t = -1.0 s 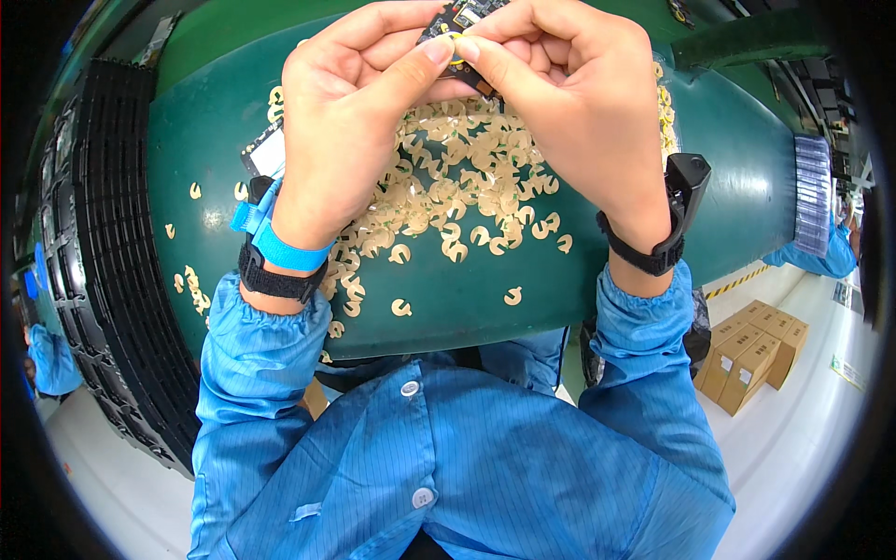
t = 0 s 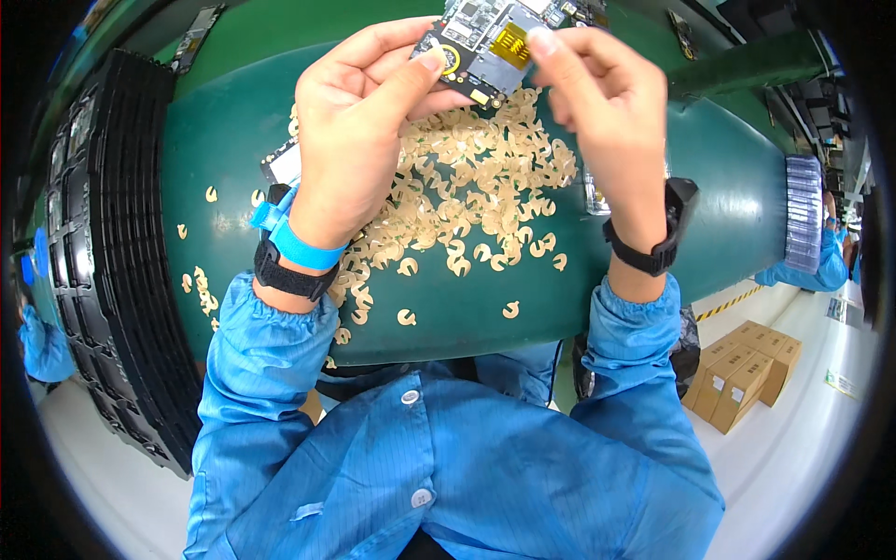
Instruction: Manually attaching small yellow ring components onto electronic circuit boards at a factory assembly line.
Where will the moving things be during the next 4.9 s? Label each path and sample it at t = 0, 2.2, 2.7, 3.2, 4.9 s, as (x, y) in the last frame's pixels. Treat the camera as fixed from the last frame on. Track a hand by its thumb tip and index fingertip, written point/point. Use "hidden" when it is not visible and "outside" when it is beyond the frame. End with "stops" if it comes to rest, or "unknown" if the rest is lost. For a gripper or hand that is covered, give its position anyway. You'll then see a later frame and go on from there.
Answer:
black circuit board: (497, 45) (510, 44) (510, 50) (508, 34) outside
small yellow ring: (445, 59) (470, 72) (472, 77) (466, 67) hidden
left hand: (430, 57)/(444, 26) (461, 81)/(476, 44) (465, 85)/(480, 49) (457, 79)/(474, 48) (476, 90)/(481, 73)

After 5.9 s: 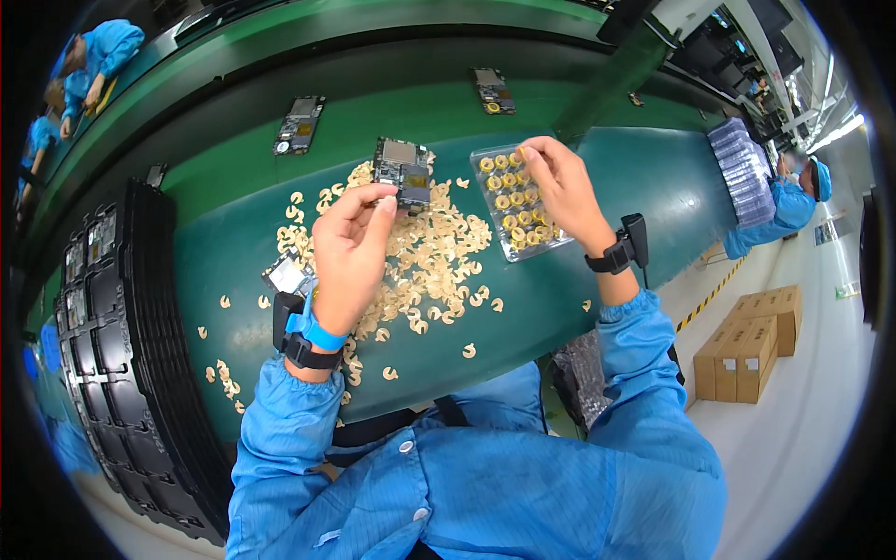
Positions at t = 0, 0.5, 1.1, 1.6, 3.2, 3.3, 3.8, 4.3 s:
black circuit board: (402, 175) (335, 138) (383, 152) (389, 163) (403, 199) (400, 190) (400, 171) (405, 158)
small yellow ring: (521, 154) (379, 180) (371, 181) (380, 189) (384, 193) (380, 188) (402, 163) (384, 193)
left hand: (391, 204)/(399, 193) (362, 190)/(342, 165) (370, 196)/(367, 183) (379, 197)/(378, 185) (368, 191)/(386, 196) (368, 195)/(380, 197) (371, 191)/(368, 160) (366, 191)/(379, 170)
right hand: (529, 156)/(524, 157) (385, 177)/(372, 189) (391, 187)/(389, 183) (401, 197)/(401, 187) (412, 199)/(404, 185) (410, 198)/(404, 182) (416, 163)/(414, 165) (399, 192)/(403, 190)

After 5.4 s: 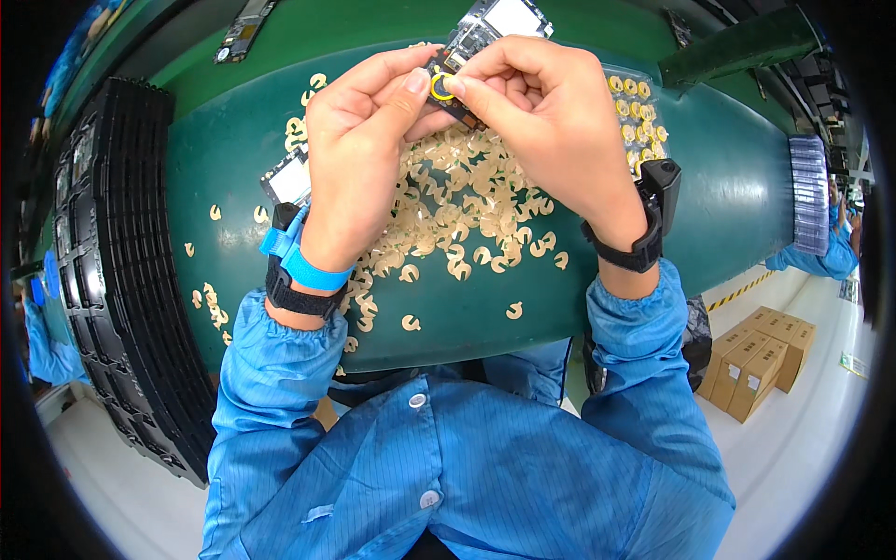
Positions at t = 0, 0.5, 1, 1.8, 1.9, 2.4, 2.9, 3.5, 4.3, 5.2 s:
black circuit board: (483, 49) (490, 55) (492, 55) (478, 58) (477, 58) (480, 60) (461, 19) (653, 11) stops
black circuit board: outside outside outside outside outside outside outside outside (467, 21) (473, 39)
small yellow ring: (442, 87) (448, 93) (453, 93) (445, 86) (444, 86) (446, 87) (414, 67) (618, 1) stops
left hand: (421, 75)/(442, 51) (422, 80)/(442, 57) (432, 88)/(443, 60) (437, 85)/(444, 50) (436, 84)/(442, 51) (436, 83)/(442, 52) (413, 72)/(412, 41) (424, 79)/(435, 60) (432, 78)/(452, 62) (441, 83)/(458, 73)
right hand: (468, 93)/(477, 92) (471, 100)/(488, 100) (473, 99)/(491, 100) (472, 96)/(482, 94) (471, 99)/(486, 95) (472, 97)/(483, 92) (474, 63)/(490, 79) (593, 11)/outside (616, 90)/(625, 93) (655, 130)/(657, 122)

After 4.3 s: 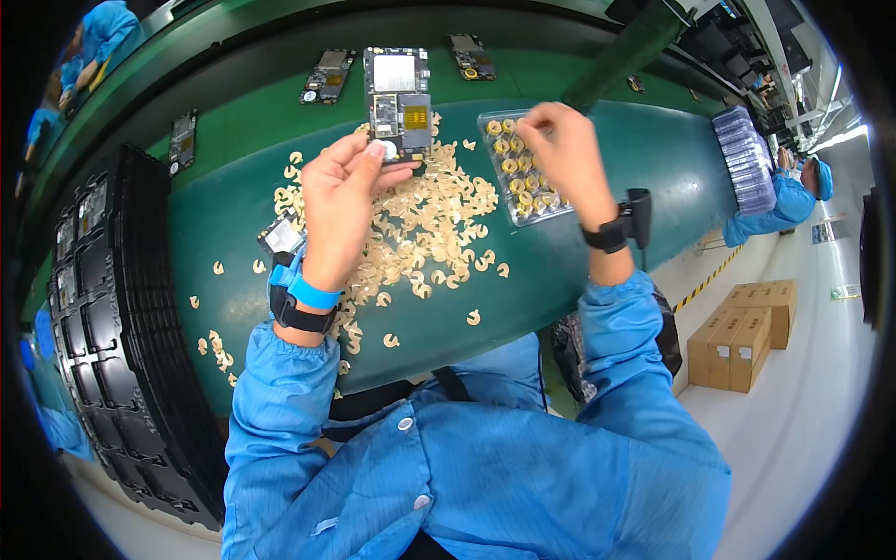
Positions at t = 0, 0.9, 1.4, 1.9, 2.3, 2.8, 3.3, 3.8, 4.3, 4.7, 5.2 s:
black circuit board: (398, 108) (403, 118) (399, 125) (404, 135) (412, 138) (396, 154) (373, 217) (390, 237) stops
small yellow ring: hidden hidden (406, 155) (400, 153) (410, 157) (452, 80) (412, 110) (383, 136) (388, 141) (392, 145) (378, 141)
small yellow ring: hidden hidden (414, 146) (496, 124) (494, 132) (521, 134) (547, 138) stops
left hand: (381, 148)/(394, 134) (388, 151)/(399, 142) (396, 157)/(399, 156) (387, 153)/(395, 152) (399, 157)/(405, 154) (376, 159)/(385, 138) (355, 252)/(355, 222) (382, 156)/(368, 152) (386, 143)/(391, 148) (382, 147)/(385, 139) (374, 153)/(384, 148)
right hand: (523, 129)/(532, 130) (561, 152)/(562, 146) (413, 139)/(412, 142) (501, 118)/(497, 124) (504, 150)/(497, 133) (455, 83)/(455, 85) (421, 115)/(413, 116) (404, 146)/(401, 149) (407, 146)/(396, 149) (401, 150)/(397, 148) (395, 155)/(396, 149)

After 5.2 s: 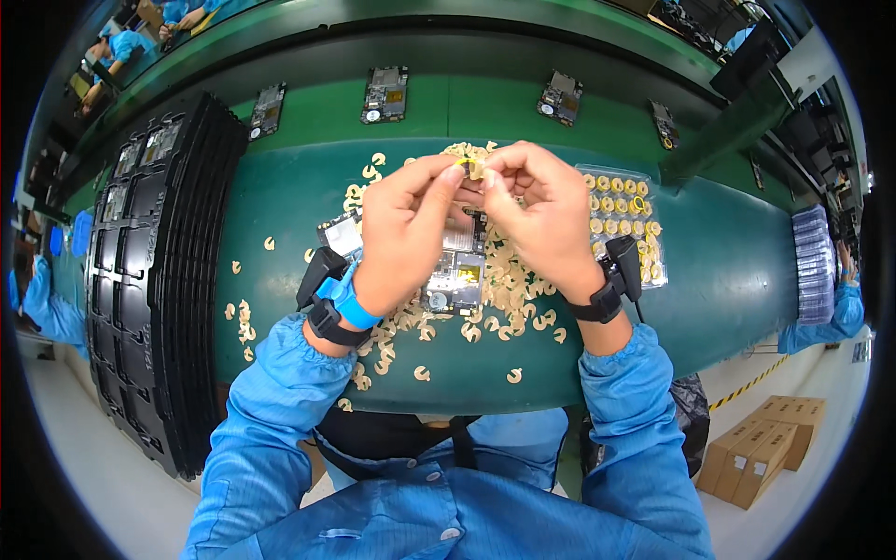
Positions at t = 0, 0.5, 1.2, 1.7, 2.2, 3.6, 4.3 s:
black circuit board: (560, 98) (560, 98) (560, 98) (593, 97) (495, 96) (470, 167) (466, 163)
small yellow ring: (469, 164) (479, 164) (483, 161) (527, 108) (567, 61) (461, 171) (463, 161)
left hand: (462, 175)/(473, 173) (461, 176)/(473, 195) (468, 180)/(476, 172) (464, 185)/(471, 172) (468, 171)/(479, 163) (444, 159)/(469, 155) (446, 162)/(457, 140)
right hand: (483, 184)/(486, 177) (497, 179)/(491, 162) (496, 171)/(496, 167) (579, 108)/(614, 78) (506, 131)/(568, 80) (479, 176)/(482, 182) (479, 172)/(483, 163)

